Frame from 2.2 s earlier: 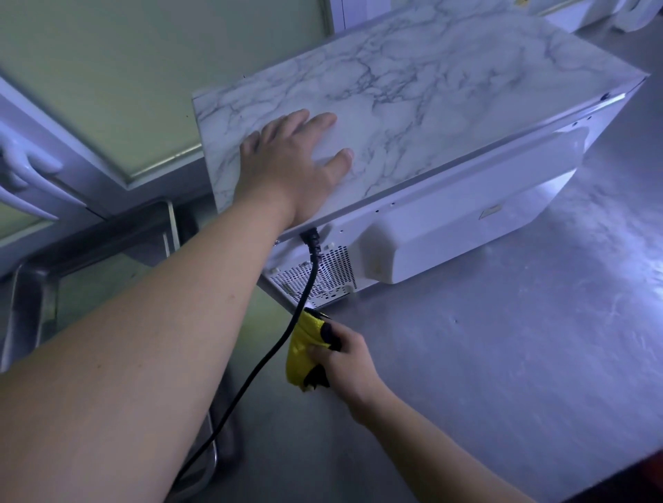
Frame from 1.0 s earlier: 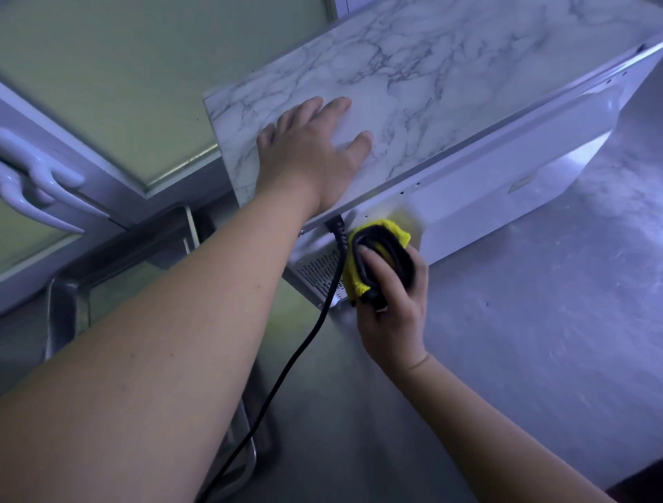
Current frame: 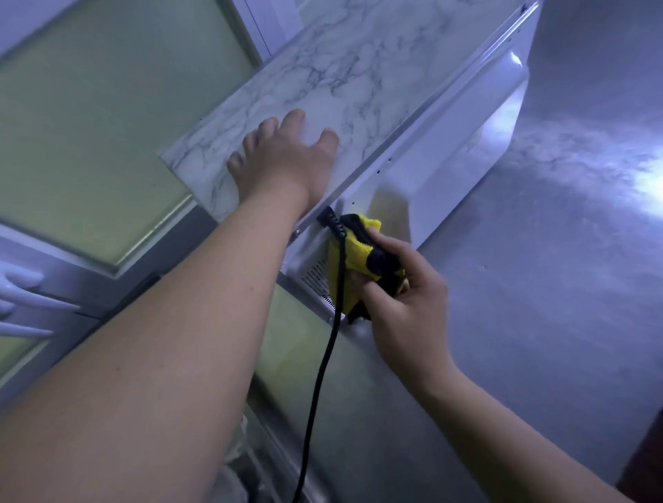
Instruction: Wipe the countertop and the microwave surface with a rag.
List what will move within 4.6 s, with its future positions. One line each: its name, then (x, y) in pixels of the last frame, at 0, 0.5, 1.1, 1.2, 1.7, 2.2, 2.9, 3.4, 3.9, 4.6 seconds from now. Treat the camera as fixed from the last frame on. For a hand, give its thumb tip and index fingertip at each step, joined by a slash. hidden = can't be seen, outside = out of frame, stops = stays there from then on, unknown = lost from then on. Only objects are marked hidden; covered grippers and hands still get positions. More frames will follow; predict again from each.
yellow rag with black trim: (360, 264) (372, 320) (373, 325) (381, 331) (317, 293) (363, 330) (349, 323) (581, 349) outside outside
left hand: (324, 128)/(300, 111) (325, 130)/(301, 113) (326, 131)/(303, 113) (325, 129)/(302, 113) (323, 130)/(301, 111) (323, 128)/(300, 111) (323, 131)/(299, 113) (324, 134)/(301, 122) (316, 133)/(307, 127) (635, 104)/(616, 114)
right hand: (367, 285)/(366, 235) (378, 339)/(375, 288) (369, 323)/(369, 303) (377, 331)/(378, 305) (332, 318)/(335, 269) (363, 329)/(368, 307) (351, 318)/(343, 313) (553, 333)/(543, 313) outside/(615, 167) outside

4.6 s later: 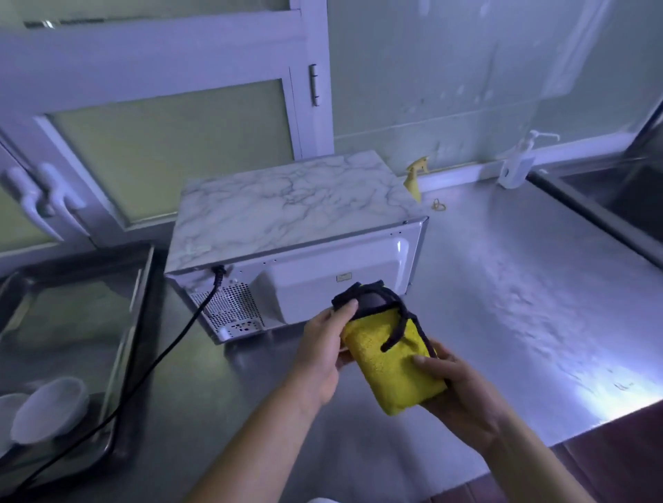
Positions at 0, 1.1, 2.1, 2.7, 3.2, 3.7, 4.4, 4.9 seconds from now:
yellow rag with black trim: (387, 351) (429, 242) (391, 319) (508, 336) stops
microwave with marble-patterned top: (300, 239) (300, 239) (300, 239) (300, 239) (295, 235) (297, 243) (320, 261) (345, 314)
left hand: (362, 304)/(370, 306) (380, 222)/(383, 211) (358, 221)/(339, 206) (368, 225)/(346, 212) (325, 225)/(274, 271) (329, 202)/(286, 262) (323, 248)/(259, 289) (283, 308)/(246, 286)
right hand: (412, 364)/(397, 337) (457, 236)/(453, 220) (417, 310)/(413, 296) (512, 341)/(503, 340) (396, 157)/(389, 166) (338, 156)/(347, 155) (384, 178)/(402, 174) (444, 268)/(470, 272)

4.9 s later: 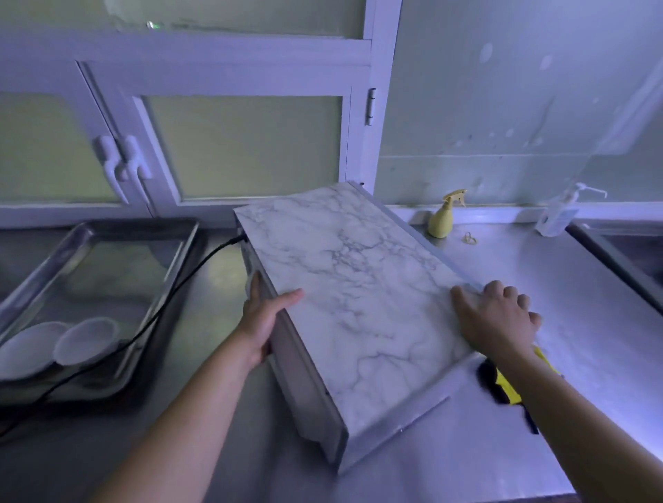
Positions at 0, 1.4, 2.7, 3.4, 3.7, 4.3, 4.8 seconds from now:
yellow rag with black trim: (510, 384) (510, 384) (521, 380) (356, 482) (368, 465) (411, 308) (409, 344)
microwave with marble-patterned top: (357, 316) (330, 269) (320, 260) stops
left hand: (305, 292)/(276, 268) (255, 281)/(267, 267) (476, 391)/(473, 348) (354, 451)/(362, 427) (396, 408)/(414, 361) (358, 261)/(360, 242) (358, 264)/(363, 245)
right hand: (460, 290)/(485, 300) (406, 268)/(421, 271) (518, 377)/(530, 375) (465, 450)/(386, 472) (380, 447)/(363, 411) (389, 319)/(419, 287) (387, 325)/(419, 333)

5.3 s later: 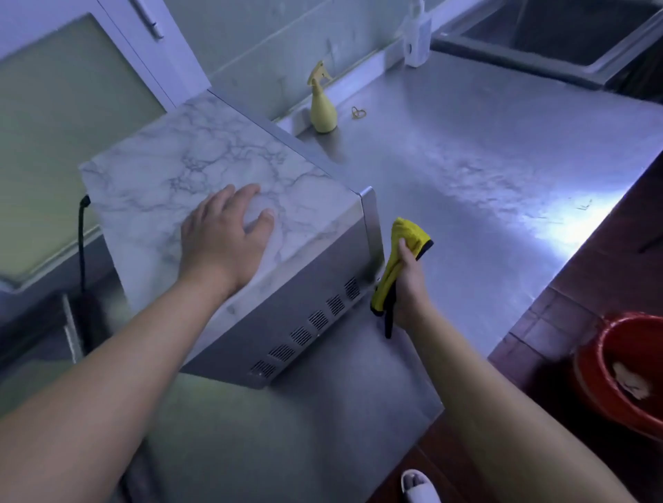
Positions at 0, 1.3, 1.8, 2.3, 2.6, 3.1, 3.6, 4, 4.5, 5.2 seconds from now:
yellow rag with black trim: (400, 264) (291, 265) (370, 295) (252, 271) (322, 294) (202, 322) (323, 327) (199, 343) (288, 346) (285, 361)
left hand: (265, 211)/(256, 187) (263, 210)/(256, 185) (265, 208)/(258, 186) (266, 207)/(255, 182) (262, 206)/(259, 182) (257, 206)/(259, 185) (234, 208)/(258, 193) (233, 211)/(258, 194) (234, 215)/(261, 190) (244, 206)/(264, 189)
right hand: (394, 239)/(385, 248) (276, 294)/(294, 234) (371, 275)/(367, 272) (236, 278)/(278, 231) (316, 285)/(350, 275) (225, 301)/(253, 259) (338, 298)/(350, 294) (201, 328)/(264, 297) (300, 327)/(331, 308) (291, 339)/(307, 336)

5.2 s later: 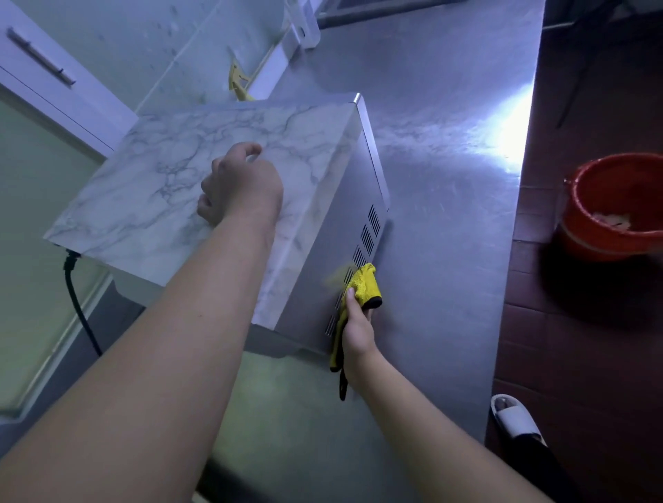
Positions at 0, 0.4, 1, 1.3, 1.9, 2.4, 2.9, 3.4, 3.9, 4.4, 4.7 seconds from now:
yellow rag with black trim: (354, 306) (414, 293) (387, 227) (351, 346) (480, 252) (459, 298) (472, 256) (468, 151) (474, 140) (461, 149) (461, 149)
left hand: (251, 166)/(261, 148) (250, 167)/(257, 147) (248, 178)/(251, 146) (247, 179)/(248, 149) (401, 243)/(408, 226) (468, 302)/(454, 278) (428, 247)/(429, 234) (450, 171)/(441, 167) (470, 156)/(460, 158) (414, 211)/(424, 201) (323, 299)/(306, 318)
right hand: (345, 291)/(354, 289) (415, 259)/(407, 272) (381, 216)/(383, 220) (353, 310)/(351, 324) (462, 223)/(461, 240) (484, 284)/(460, 284) (509, 247)/(482, 245) (466, 123)/(459, 116) (468, 122)/(458, 120) (384, 63)/(395, 66) (282, 123)/(257, 114)

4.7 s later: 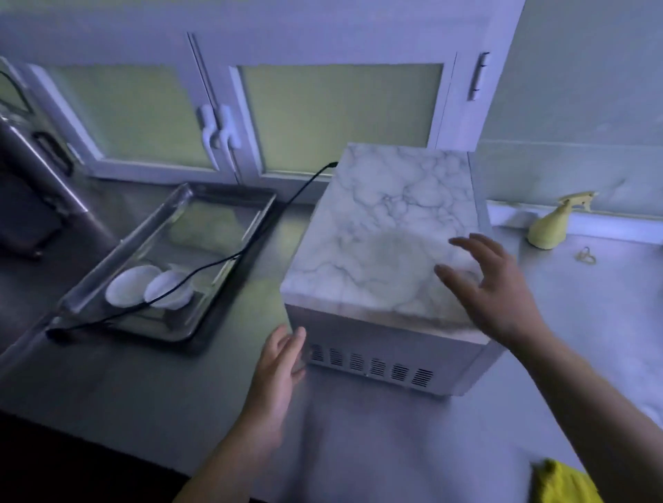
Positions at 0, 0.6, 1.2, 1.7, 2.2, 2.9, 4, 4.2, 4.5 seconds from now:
yellow rag with black trim: (565, 484) (565, 484) (565, 484) (565, 484) (565, 484) (565, 484) (565, 484) (565, 484) outside
microwave with marble-patterned top: (394, 264) (386, 255) (346, 246) (353, 256) (366, 271) (384, 270) (357, 222) stops
left hand: (301, 332)/(299, 324) (312, 261)/(266, 292) (268, 222)/(245, 229) (317, 259)/(255, 234) (278, 271)/(249, 224) (225, 243)/(229, 227) (279, 208)/(294, 208) (399, 324)/(408, 335) outside/(540, 479)
right hand: (437, 269)/(447, 246) (429, 246)/(468, 266) (379, 210)/(424, 192) (443, 159)/(468, 169) (473, 197)/(502, 206) (430, 273)/(433, 256) (421, 356)/(417, 347) (551, 495)/(541, 476) outside

